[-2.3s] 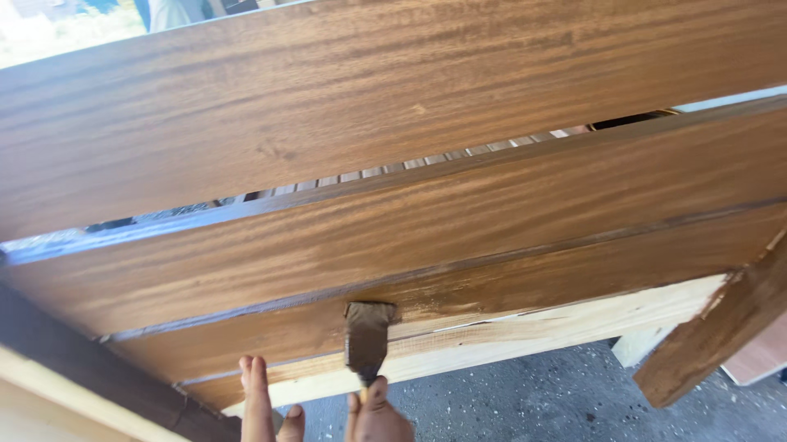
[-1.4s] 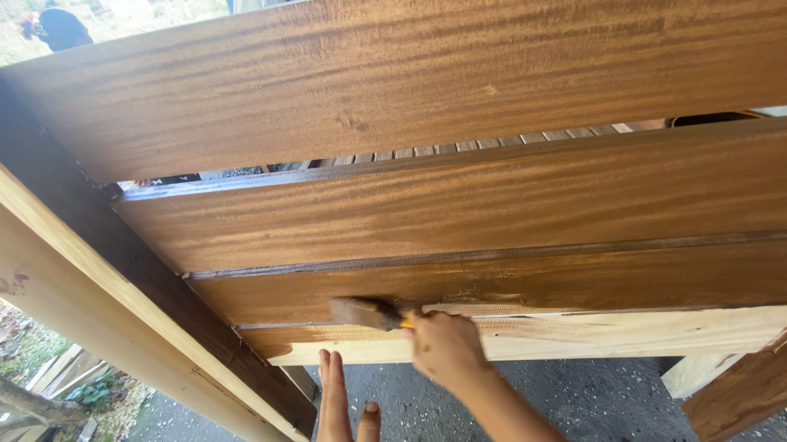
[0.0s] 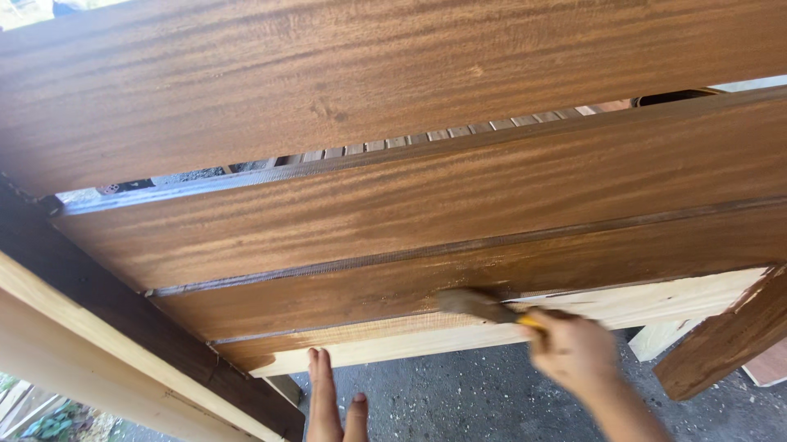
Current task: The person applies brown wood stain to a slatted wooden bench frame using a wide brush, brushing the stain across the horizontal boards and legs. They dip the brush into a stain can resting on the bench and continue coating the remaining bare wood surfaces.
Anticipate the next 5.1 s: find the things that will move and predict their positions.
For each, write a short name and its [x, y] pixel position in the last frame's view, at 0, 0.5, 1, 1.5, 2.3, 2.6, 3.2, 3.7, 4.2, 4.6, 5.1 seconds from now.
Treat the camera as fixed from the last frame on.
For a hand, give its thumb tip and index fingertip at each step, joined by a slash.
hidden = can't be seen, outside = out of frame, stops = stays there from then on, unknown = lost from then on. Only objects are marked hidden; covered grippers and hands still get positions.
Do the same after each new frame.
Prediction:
wide paintbrush with yellow handle: [502, 312] [508, 308] [650, 358] [521, 374] [531, 377] [638, 370] [597, 372] [434, 375] [443, 382] [452, 388] [441, 386]
left hand: [355, 396]/[318, 355] [380, 393]/[345, 346] [415, 393]/[385, 343] [422, 384]/[402, 330] [424, 383]/[402, 328] [412, 383]/[389, 330] [387, 376]/[363, 325] [380, 376]/[354, 326] [372, 382]/[347, 333] [367, 381]/[341, 331] [385, 376]/[356, 326]
right hand: [528, 333]/[530, 327] [529, 326]/[533, 324] [657, 392]/[661, 391] [537, 416]/[541, 408] [547, 415]/[549, 412] [620, 406]/[620, 405] [578, 405]/[580, 401] [452, 414]/[455, 412] [458, 424]/[463, 410] [470, 423]/[473, 418] [454, 420]/[459, 417]

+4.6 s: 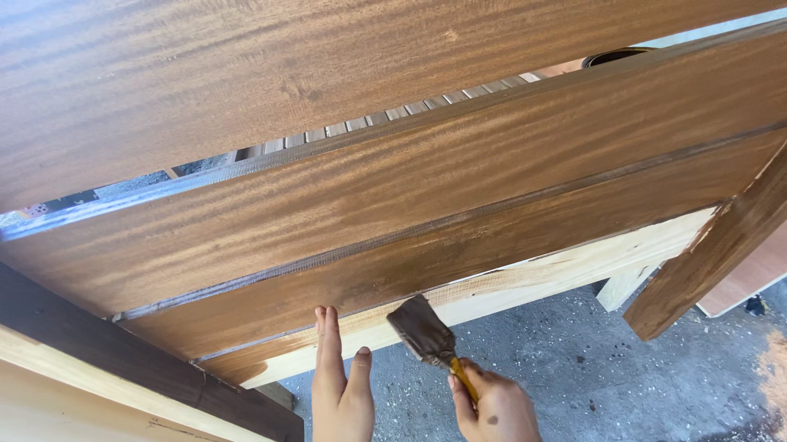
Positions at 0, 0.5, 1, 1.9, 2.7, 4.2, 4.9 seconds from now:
wide paintbrush with yellow handle: [440, 349] [430, 349] [444, 336] [551, 283] [552, 249] [742, 239] [389, 324]
left hand: [360, 351]/[327, 308] [377, 343]/[342, 301] [364, 342]/[330, 300] [352, 352]/[318, 311] [330, 356]/[286, 307] [374, 357]/[331, 313] [294, 382]/[251, 337]
right hand: [460, 377]/[462, 373] [446, 377]/[449, 374] [464, 371]/[464, 368] [553, 314]/[540, 318] [563, 271]/[576, 256] [721, 281]/[734, 280] [380, 390]/[402, 350]

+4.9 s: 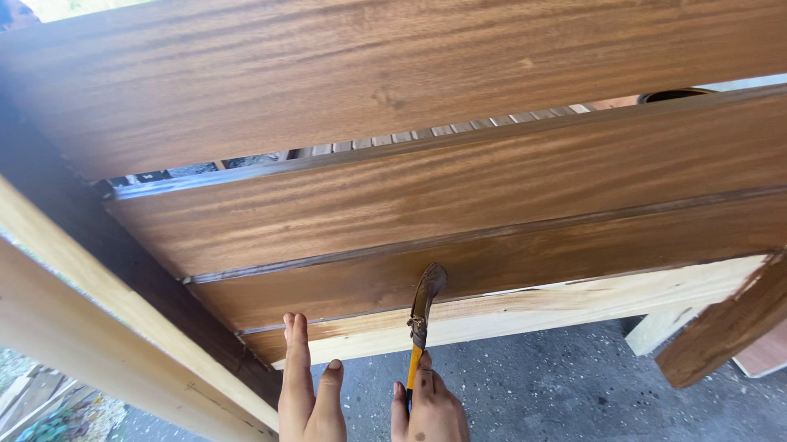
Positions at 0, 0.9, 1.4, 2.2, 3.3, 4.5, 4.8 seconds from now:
wide paintbrush with yellow handle: [419, 329] [476, 323] [456, 327] [543, 319] [595, 307] [708, 301] [741, 301]
left hand: [332, 365]/[299, 317] [355, 349]/[322, 303] [357, 350]/[324, 303] [386, 349]/[360, 298] [487, 349]/[453, 295] [549, 331]/[526, 276] [538, 317]/[514, 263]
right hand: [404, 391]/[429, 356] [491, 352]/[499, 326] [480, 360]/[491, 345] [542, 358]/[551, 376] [596, 343]/[600, 348] [715, 324]/[718, 333] [766, 322]/[759, 319]

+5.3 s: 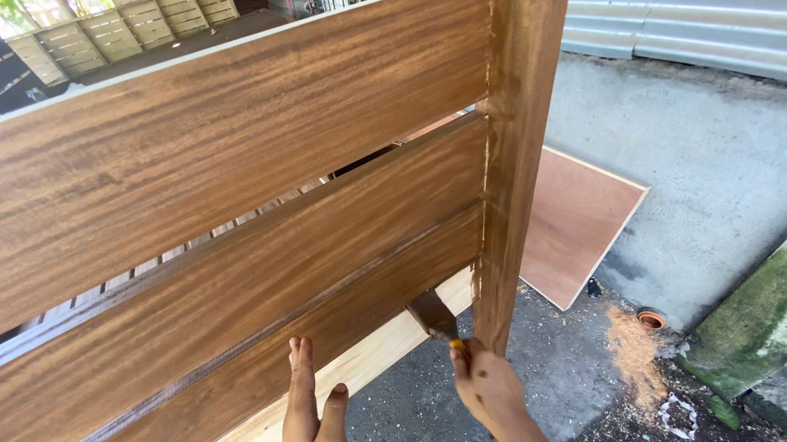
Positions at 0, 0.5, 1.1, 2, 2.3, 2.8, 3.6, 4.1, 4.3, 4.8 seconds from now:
wide paintbrush with yellow handle: [445, 328] [443, 329] [471, 302] [468, 323] [468, 332] [464, 335] [432, 351] [427, 339] [471, 304] [429, 363]
left hand: [338, 385]/[302, 342] [354, 384]/[320, 341] [337, 391]/[312, 346] [365, 400]/[339, 354] [376, 399]/[354, 349] [379, 383]/[356, 341] [359, 398]/[332, 358] [344, 406]/[315, 362] [312, 426]/[283, 382] [321, 427]/[293, 372]
right hand: [463, 354]/[468, 357] [456, 347]/[443, 356] [466, 329]/[450, 342] [456, 330]/[447, 356] [463, 343]/[453, 363] [469, 346]/[459, 364] [435, 358]/[428, 377] [427, 354]/[426, 372] [463, 320]/[456, 348] [438, 396]/[446, 405]

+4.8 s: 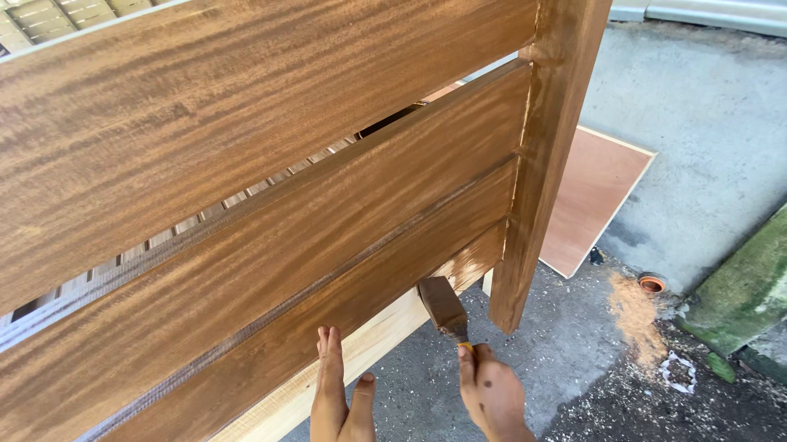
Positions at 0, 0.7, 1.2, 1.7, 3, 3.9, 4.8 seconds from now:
wide paintbrush with yellow handle: [454, 323] [430, 314] [443, 352] [455, 292] [680, 272] [533, 149] [368, 124]
left hand: [363, 380]/[331, 330] [306, 410]/[273, 364] [310, 414]/[282, 368] [416, 380]/[398, 330] [629, 322]/[600, 277] [518, 174]/[490, 162] [420, 175]/[391, 187]
right hand: [465, 353]/[472, 362] [421, 341]/[421, 342] [448, 375]/[446, 374] [453, 306]/[460, 319] [688, 302]/[712, 297] [545, 160]/[549, 157] [387, 120]/[376, 120]

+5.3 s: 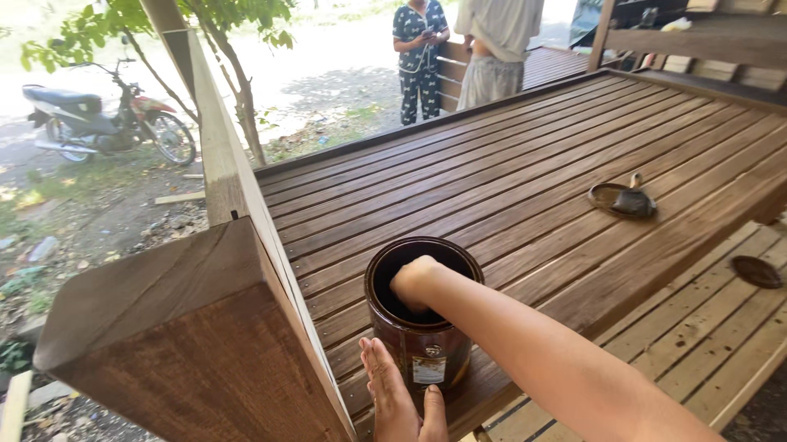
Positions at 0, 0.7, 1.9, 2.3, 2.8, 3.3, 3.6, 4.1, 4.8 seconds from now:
wide paintbrush with yellow handle: [445, 284] [412, 268] [433, 274] [419, 280] [425, 281] [428, 275] [421, 262] [405, 261] [433, 244]
left hand: [428, 390]/[369, 342] [415, 352]/[358, 320] [415, 355]/[360, 327] [415, 347]/[378, 314] [417, 346]/[376, 315] [416, 343]/[376, 312] [417, 343]/[377, 311] [423, 333]/[390, 302] [431, 339]/[388, 309]
right hand: [421, 306]/[413, 299] [432, 276]/[432, 264] [444, 260]/[461, 276] [428, 279]/[436, 283] [437, 284]/[441, 283] [445, 277]/[449, 278] [432, 256]/[438, 270] [419, 261]/[421, 268] [453, 238]/[455, 251]

